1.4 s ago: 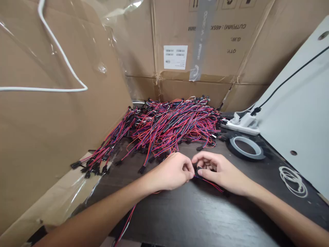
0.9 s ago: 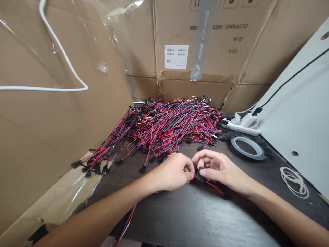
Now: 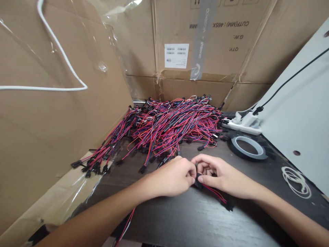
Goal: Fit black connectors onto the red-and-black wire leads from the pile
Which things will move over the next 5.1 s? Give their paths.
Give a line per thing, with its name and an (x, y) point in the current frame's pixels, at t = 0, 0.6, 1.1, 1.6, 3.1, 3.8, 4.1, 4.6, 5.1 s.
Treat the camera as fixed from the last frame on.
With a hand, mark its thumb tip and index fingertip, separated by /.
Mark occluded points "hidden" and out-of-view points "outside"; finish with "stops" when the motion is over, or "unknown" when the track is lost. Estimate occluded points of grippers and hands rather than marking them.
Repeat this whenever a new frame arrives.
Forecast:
left hand: (190, 180)/(192, 188) (188, 178)/(193, 186) (189, 179)/(193, 186) (190, 181)/(193, 188) (199, 183)/(196, 187) stops
right hand: (197, 180)/(192, 171) (197, 182)/(191, 170) (198, 182)/(190, 168) (199, 183)/(191, 169) (198, 179)/(194, 176) stops

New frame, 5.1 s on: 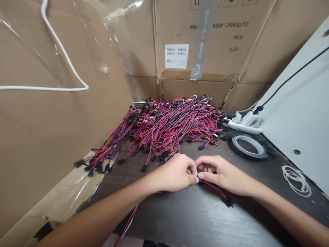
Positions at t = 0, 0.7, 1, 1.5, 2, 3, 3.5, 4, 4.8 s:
red-and-black wire harness: (198, 178) (203, 173) (203, 170) (205, 172) (204, 169) (199, 168) (200, 169) stops
small piece of black tape: (199, 172) (205, 174) (208, 174) (210, 175) (209, 174) (198, 171) (200, 174) stops
left hand: (198, 181)/(196, 184) (203, 175)/(200, 177) (204, 170)/(202, 169) (206, 170)/(209, 172) (203, 168)/(206, 174) (197, 167)/(198, 173) (200, 171)/(201, 176) (200, 174)/(196, 172) (203, 171)/(192, 169)
right hand: (199, 176)/(195, 175) (200, 173)/(202, 172) (202, 172)/(205, 172) (205, 173)/(204, 172) (200, 172)/(201, 172) (202, 169)/(202, 173) (202, 171)/(203, 173) (203, 171)/(204, 174) (209, 174)/(207, 177)

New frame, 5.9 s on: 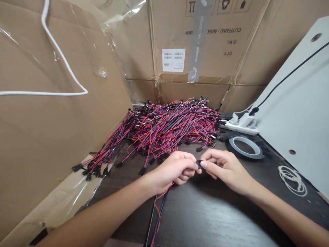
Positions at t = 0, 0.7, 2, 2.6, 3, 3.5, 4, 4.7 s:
small piece of black tape: (199, 164) (197, 163) (195, 162) hidden hidden hidden hidden (198, 173)
left hand: (200, 170)/(197, 172) (199, 167)/(194, 171) (194, 166)/(193, 168) (193, 167)/(194, 167) (192, 168)/(195, 168) (192, 168)/(195, 168) (195, 171)/(194, 177) (199, 172)/(192, 173)
right hand: (199, 162)/(203, 169) (199, 168)/(200, 171) (199, 168)/(197, 171) (198, 170)/(196, 171) (199, 171)/(198, 174) (199, 172)/(197, 174) (199, 172)/(201, 178) (198, 175)/(201, 181)

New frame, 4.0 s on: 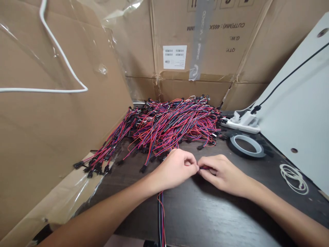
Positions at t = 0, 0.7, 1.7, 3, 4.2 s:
small piece of black tape: hidden (200, 170) (200, 163) (200, 163) hidden
left hand: (197, 168)/(196, 175) (200, 169)/(194, 171) (201, 166)/(198, 167) (198, 160)/(196, 168) (200, 166)/(197, 173)
right hand: (201, 170)/(202, 176) (199, 173)/(202, 179) (202, 159)/(205, 167) (201, 163)/(200, 165) (199, 165)/(199, 174)

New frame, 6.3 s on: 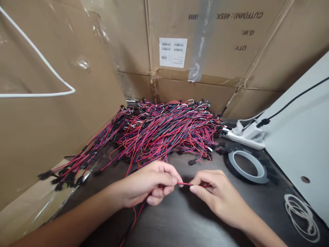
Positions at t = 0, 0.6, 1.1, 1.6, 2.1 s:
red-and-black wire harness: (184, 184) (184, 174) (181, 159) (180, 157) (177, 170)
left hand: (179, 184)/(181, 183) (183, 187)/(186, 192) (172, 184)/(187, 172) (169, 177)/(187, 154) (178, 181)/(188, 179)
right hand: (189, 184)/(194, 194) (200, 172)/(197, 174) (220, 151)/(216, 150) (224, 154)/(217, 153) (213, 162)/(212, 172)

